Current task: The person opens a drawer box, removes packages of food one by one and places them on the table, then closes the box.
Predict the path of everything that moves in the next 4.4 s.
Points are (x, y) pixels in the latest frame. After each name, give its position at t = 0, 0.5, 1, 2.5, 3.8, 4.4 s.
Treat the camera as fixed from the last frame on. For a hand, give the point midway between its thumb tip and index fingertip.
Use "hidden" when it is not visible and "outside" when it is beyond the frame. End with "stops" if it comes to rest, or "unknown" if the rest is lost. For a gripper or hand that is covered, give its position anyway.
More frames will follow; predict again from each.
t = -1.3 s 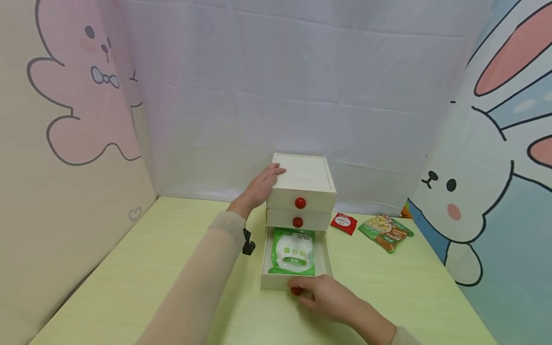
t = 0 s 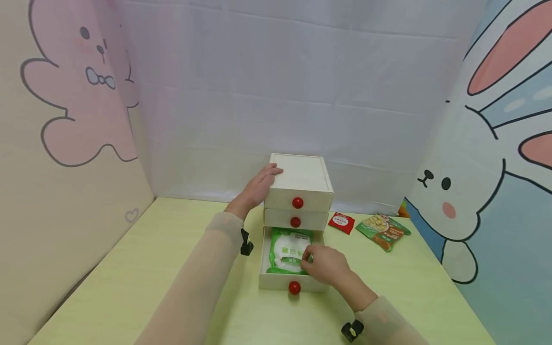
green and white food bag: (290, 251) (290, 251) (291, 250) (337, 252) (356, 252) (356, 252)
right hand: (302, 265) (305, 263) (302, 247) (343, 228) (368, 248) (369, 259)

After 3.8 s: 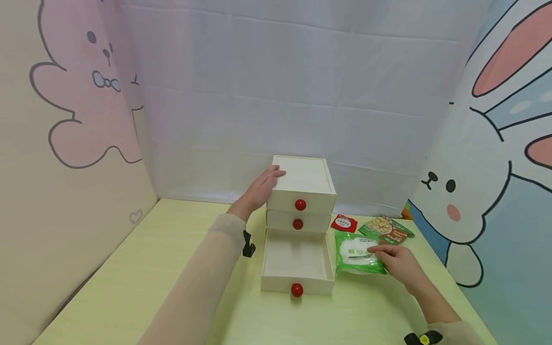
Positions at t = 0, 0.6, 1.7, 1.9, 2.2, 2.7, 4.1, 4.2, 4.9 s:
cream drawer with red knob: (298, 271) (298, 271) (298, 271) (298, 271) (298, 271) (297, 271) (297, 260) (297, 258) (296, 249)
right hand: (372, 250) (372, 262) (338, 256) (327, 263) (309, 283) (295, 295) (292, 276) (291, 274) (291, 262)

